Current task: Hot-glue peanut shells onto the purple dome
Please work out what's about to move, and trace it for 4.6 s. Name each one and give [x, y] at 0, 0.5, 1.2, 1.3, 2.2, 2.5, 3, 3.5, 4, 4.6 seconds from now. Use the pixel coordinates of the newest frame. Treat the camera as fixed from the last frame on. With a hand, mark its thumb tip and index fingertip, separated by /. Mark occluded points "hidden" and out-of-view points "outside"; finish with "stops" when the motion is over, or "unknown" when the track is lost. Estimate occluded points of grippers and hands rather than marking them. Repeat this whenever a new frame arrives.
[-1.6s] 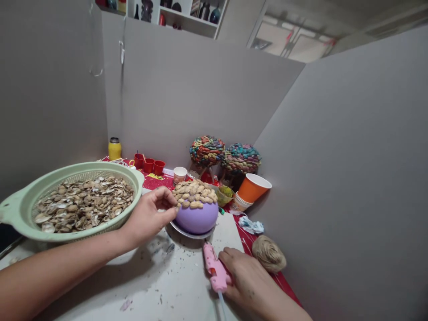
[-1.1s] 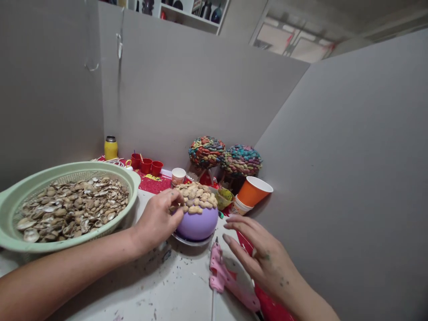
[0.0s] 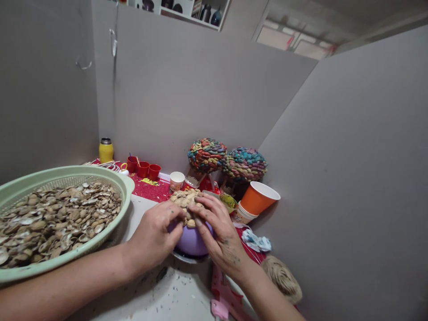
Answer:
left hand: [180, 221]/[185, 226] [179, 221]/[185, 226] [174, 213]/[177, 196] [174, 213]/[179, 196] [177, 219]/[179, 198] [179, 219]/[180, 198] [180, 220]/[180, 198] [178, 218]/[181, 198] stops
right hand: [200, 220]/[189, 209] [199, 221]/[190, 210] [202, 221]/[197, 213] [200, 222]/[192, 217] [202, 214]/[201, 193] [193, 218]/[200, 189] stops

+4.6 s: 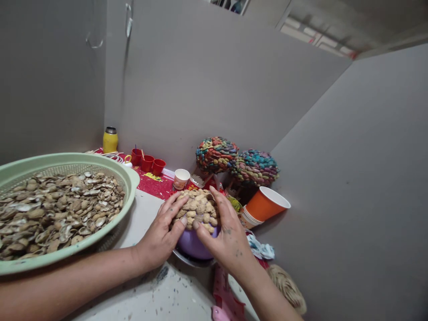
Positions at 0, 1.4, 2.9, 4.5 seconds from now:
pink hot glue gun: [223, 299] [223, 301] [269, 255] [276, 273]
shallow metal bowl: [195, 262] [195, 267] [197, 266] [190, 272]
left hand: [184, 217]/[189, 197] [182, 235]/[174, 197] [185, 234]/[175, 196] [164, 201]/[171, 192]
right hand: [198, 219]/[208, 188] outside/[224, 290] [241, 241]/[236, 228] [246, 248]/[235, 239]

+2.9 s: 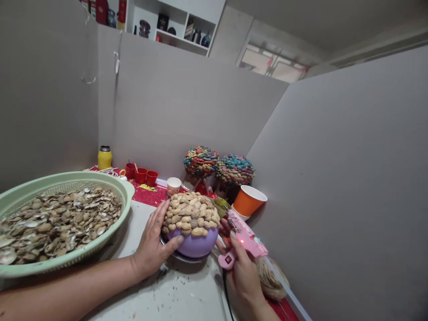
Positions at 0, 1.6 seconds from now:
pink hot glue gun: [245, 238] [249, 251]
left hand: [179, 233]/[168, 201] [158, 206]/[165, 199]
right hand: [226, 233]/[223, 224] [229, 237]/[223, 234]

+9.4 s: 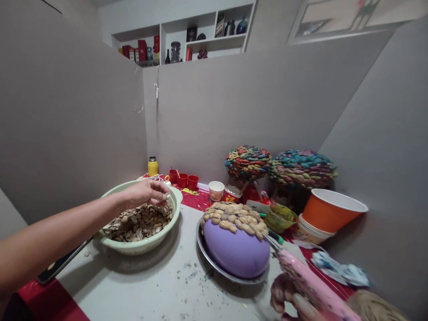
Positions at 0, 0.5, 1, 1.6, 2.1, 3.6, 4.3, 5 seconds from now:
pink hot glue gun: hidden [347, 306] [325, 303] [337, 307] [334, 302] [336, 303] stops
peanut shell half: [167, 195] [230, 262] [270, 286] [268, 279] [247, 231] [252, 229] [251, 229] [250, 226]
left hand: [169, 199]/[169, 196] [240, 267]/[226, 251] [290, 296]/[265, 279] [270, 281]/[260, 271] [239, 234]/[247, 233] [241, 231]/[249, 227] [243, 231]/[249, 226] [241, 228]/[246, 222]

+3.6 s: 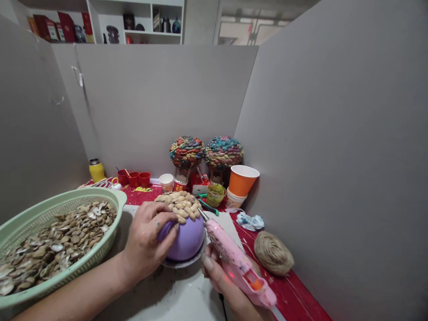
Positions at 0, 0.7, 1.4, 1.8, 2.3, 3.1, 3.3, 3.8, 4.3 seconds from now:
pink hot glue gun: [235, 261] [236, 262] [237, 261] [236, 262] [236, 264] [236, 269] [240, 264] [246, 256] [244, 255]
peanut shell half: [181, 219] [181, 219] [180, 216] [182, 217] [198, 252] [196, 278] [199, 281] outside [195, 285]
left hand: [173, 224]/[178, 218] [175, 223]/[179, 216] [174, 220]/[176, 214] [176, 221]/[180, 213] [196, 248]/[190, 256] [197, 276]/[195, 272] [196, 278]/[196, 273] outside/[215, 312] [197, 286]/[201, 274]

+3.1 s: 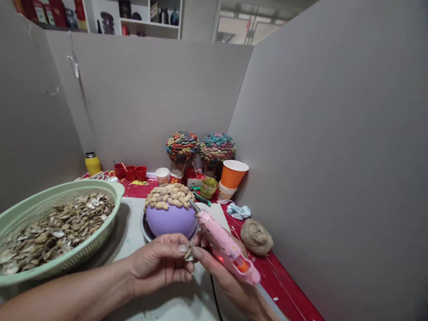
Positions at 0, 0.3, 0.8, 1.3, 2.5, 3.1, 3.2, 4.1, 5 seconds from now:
pink hot glue gun: [223, 244] [226, 241] [232, 236] [230, 235] [198, 270] [199, 276] [199, 277] [202, 278] [202, 275]
peanut shell half: [189, 254] [191, 256] [198, 297] [188, 262] [159, 248] stops
left hand: [190, 252]/[188, 250] [188, 254]/[189, 251] [197, 292]/[205, 282] [189, 262]/[193, 254] [157, 245]/[159, 241] [159, 245]/[162, 239] [159, 246]/[162, 239] [161, 248]/[161, 237] [161, 248]/[161, 235]
right hand: [193, 244]/[194, 244] [199, 239]/[198, 240] [207, 238]/[205, 245] [207, 235]/[206, 240] [192, 286]/[196, 290] [189, 285]/[200, 290] [189, 286]/[198, 289] [189, 291]/[202, 293] [190, 284]/[201, 289]

